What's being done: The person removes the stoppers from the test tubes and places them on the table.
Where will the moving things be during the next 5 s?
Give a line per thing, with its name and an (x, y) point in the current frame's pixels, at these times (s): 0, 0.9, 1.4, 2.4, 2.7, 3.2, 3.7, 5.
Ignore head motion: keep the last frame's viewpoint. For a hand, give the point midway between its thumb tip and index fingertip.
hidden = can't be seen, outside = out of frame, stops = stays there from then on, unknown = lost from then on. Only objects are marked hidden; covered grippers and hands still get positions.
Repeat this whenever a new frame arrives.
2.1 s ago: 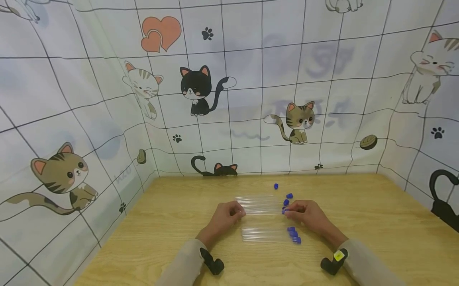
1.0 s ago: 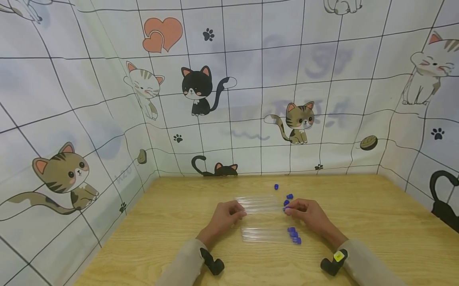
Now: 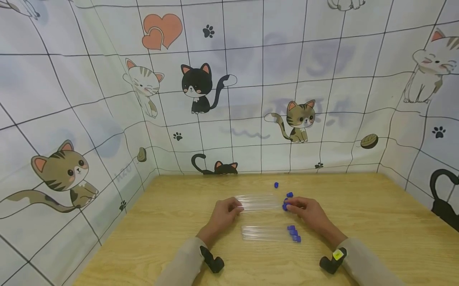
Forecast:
clear test tube: (266, 228) (266, 228) (266, 228) (266, 228) (266, 228) (266, 228) (266, 225) (264, 212)
blue stopper: (291, 228) (291, 228) (291, 228) (291, 228) (291, 228) (291, 228) (290, 225) (285, 209)
left hand: (246, 208) (248, 212) (246, 213) (239, 203) (235, 208) (247, 224) (248, 226) (248, 214)
right hand: (289, 205) (288, 210) (288, 211) (292, 205) (294, 210) (291, 220) (291, 224) (286, 210)

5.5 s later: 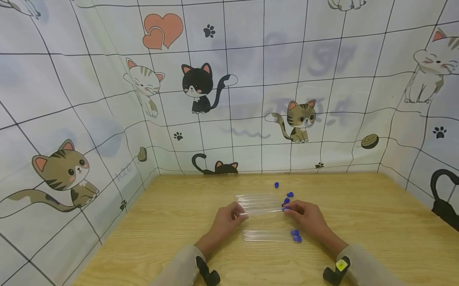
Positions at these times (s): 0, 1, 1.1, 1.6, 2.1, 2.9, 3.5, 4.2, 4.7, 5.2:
blue stopper: (285, 209) (285, 209) (284, 210) (285, 209) (285, 210) (282, 211) (281, 216) (282, 219) (282, 219) (284, 214)

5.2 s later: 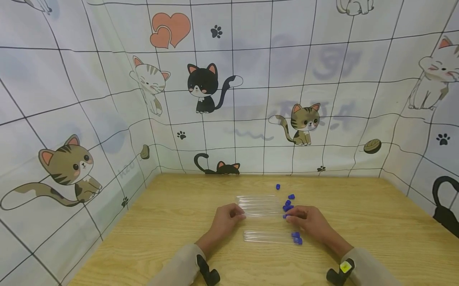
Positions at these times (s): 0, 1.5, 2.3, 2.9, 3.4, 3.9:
clear test tube: (269, 234) (269, 234) (269, 234) (270, 233) (269, 225) (266, 216)
blue stopper: (296, 235) (296, 235) (296, 235) (295, 234) (294, 225) (289, 214)
left hand: (247, 215) (245, 218) (247, 225) (249, 230) (249, 226) (249, 216)
right hand: (290, 218) (289, 220) (298, 226) (298, 230) (296, 225) (291, 215)

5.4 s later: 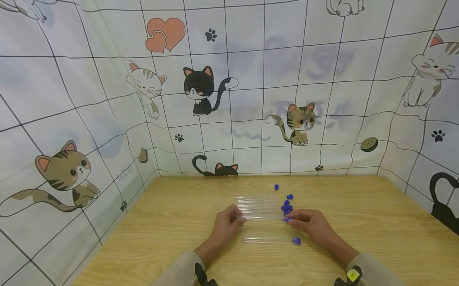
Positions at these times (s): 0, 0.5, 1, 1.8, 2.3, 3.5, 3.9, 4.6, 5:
clear test tube: (264, 218) (264, 219) (264, 219) (264, 219) (263, 221) (253, 217) (259, 222) stops
blue stopper: (286, 219) (287, 220) (286, 218) (287, 219) (287, 220) (306, 217) (290, 221) stops
left hand: (247, 218) (247, 219) (248, 220) (246, 221) (246, 224) (233, 220) (242, 225) (246, 222) (244, 221)
right hand: (291, 220) (291, 221) (292, 219) (292, 220) (292, 222) (306, 217) (295, 223) stops

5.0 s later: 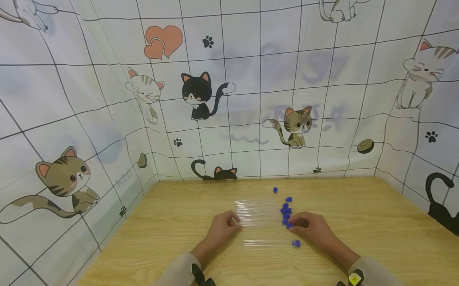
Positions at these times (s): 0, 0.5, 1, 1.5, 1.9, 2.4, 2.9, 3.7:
clear test tube: (268, 243) (268, 243) (269, 243) (269, 240) (265, 233) stops
blue stopper: (296, 243) (296, 243) (296, 243) (294, 238) (288, 231) (289, 230) (289, 232) (290, 235)
left hand: (243, 224) (244, 226) (250, 242) (250, 241) (248, 236) stops
right hand: (293, 225) (296, 224) (300, 240) (296, 240) (289, 233) stops

